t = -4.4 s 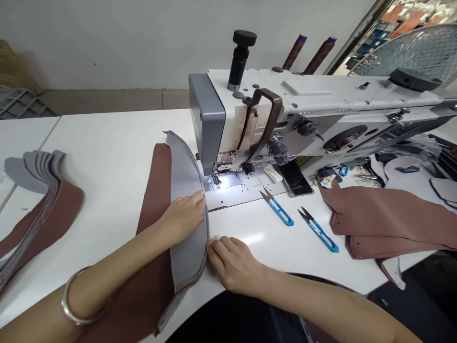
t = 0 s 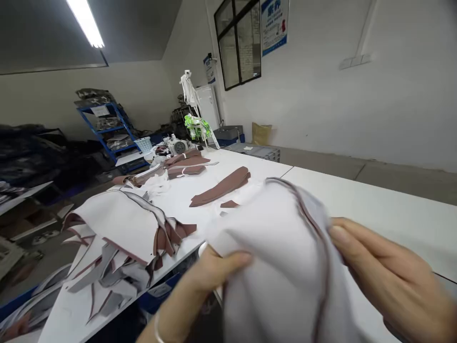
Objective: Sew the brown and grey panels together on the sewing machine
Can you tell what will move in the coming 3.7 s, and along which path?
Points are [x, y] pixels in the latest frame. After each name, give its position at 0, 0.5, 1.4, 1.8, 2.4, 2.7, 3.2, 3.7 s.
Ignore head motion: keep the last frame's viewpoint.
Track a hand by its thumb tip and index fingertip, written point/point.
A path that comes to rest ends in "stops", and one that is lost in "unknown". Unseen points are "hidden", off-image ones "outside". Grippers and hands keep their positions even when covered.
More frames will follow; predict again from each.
bunch of curved brown and grey strips: [270, 212] [270, 212] [270, 212] [264, 211] [263, 208] [266, 208] [266, 211] [315, 272]
right hand: [324, 233]/[314, 250] [373, 311]/[371, 317] [400, 328]/[390, 337] [402, 331]/[392, 339] [401, 332]/[392, 340] [403, 336]/[392, 339] [403, 334]/[394, 341] [384, 304]/[377, 265]

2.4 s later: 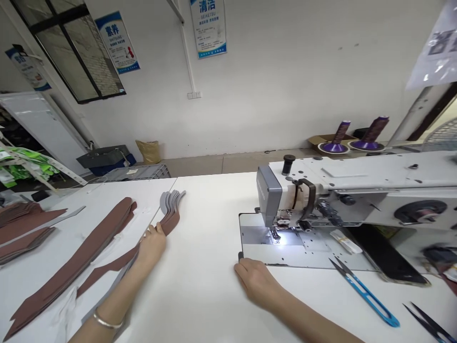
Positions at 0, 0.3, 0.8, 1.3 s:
bunch of curved brown and grey strips: [150, 243] [152, 243] [152, 246] [198, 279]
left hand: [156, 237]/[157, 224] [161, 237]/[166, 224] [166, 240]/[174, 235] [217, 258]/[212, 262]
right hand: [243, 270]/[242, 280] [244, 272]/[243, 279] [244, 270]/[243, 280] [233, 260]/[223, 237]

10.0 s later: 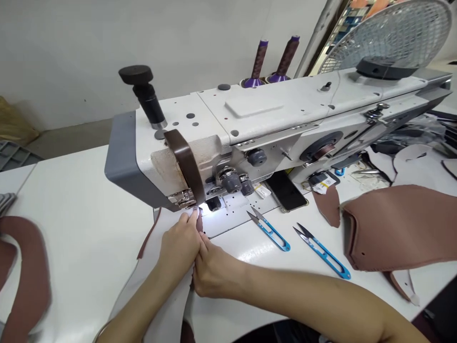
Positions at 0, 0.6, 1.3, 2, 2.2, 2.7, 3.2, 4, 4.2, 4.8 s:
large brown panel with pale backing: [161, 291] [161, 306] [161, 308] [163, 302] [165, 301] [159, 298] [157, 303] [165, 296] [167, 289] [167, 275]
curved brown and grey strip: [193, 286] [192, 298] [195, 319] [198, 312] [197, 311] [194, 306] [199, 301] [206, 309] [211, 307] [195, 298]
left hand: [195, 223]/[196, 214] [191, 225]/[198, 225] [192, 238]/[201, 229] [195, 237]/[200, 220] [195, 235]/[199, 217] [191, 235]/[198, 214] [187, 237]/[196, 213] [190, 238]/[201, 220] [191, 235]/[201, 217] [197, 228]/[202, 225]
right hand: [196, 264]/[193, 257] [195, 266]/[195, 262] [195, 279]/[193, 277] [195, 266]/[192, 255] [194, 265]/[192, 254] [193, 259]/[193, 246] [197, 253]/[195, 244] stops

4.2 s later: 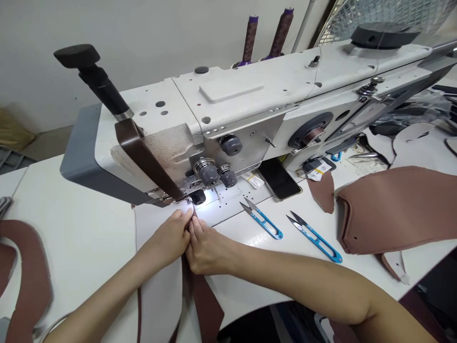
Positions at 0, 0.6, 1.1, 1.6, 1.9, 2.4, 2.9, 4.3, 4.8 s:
large brown panel with pale backing: [160, 281] [159, 268] [158, 258] [147, 233] [144, 227] [144, 229] [146, 224] [151, 221] [149, 216]
curved brown and grey strip: [204, 295] [187, 288] [180, 284] [179, 285] [189, 278] [191, 270] [193, 271] [183, 259] [181, 247]
left hand: [183, 228]/[193, 210] [188, 221]/[194, 218] [186, 219]/[195, 214] [176, 226]/[188, 209] [175, 225]/[187, 209] [181, 220]/[189, 221] [183, 221]/[191, 221] [189, 215]/[194, 218] [178, 213]/[181, 224]
right hand: [190, 246]/[188, 237] [187, 246]/[187, 236] [186, 249]/[186, 241] [187, 247]/[187, 239] [194, 236]/[194, 232] [192, 229]/[193, 226] [185, 248]/[185, 233] [185, 245]/[182, 228] [186, 238]/[179, 222]

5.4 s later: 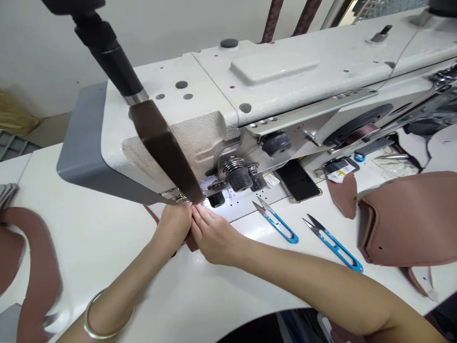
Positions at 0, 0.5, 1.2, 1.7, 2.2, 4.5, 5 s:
large brown panel with pale backing: [156, 212] [153, 209] outside outside outside outside outside
curved brown and grey strip: [191, 242] [194, 246] [24, 201] [121, 311] [130, 326] outside outside
left hand: [187, 205]/[191, 213] [181, 218]/[187, 208] outside [87, 238]/[86, 215] [79, 241]/[78, 217] [135, 273]/[134, 267] unknown
right hand: [197, 234]/[188, 216] [197, 238]/[188, 220] [206, 241]/[189, 236] [192, 257]/[171, 248] [133, 263]/[132, 259] [155, 289]/[155, 274] unknown

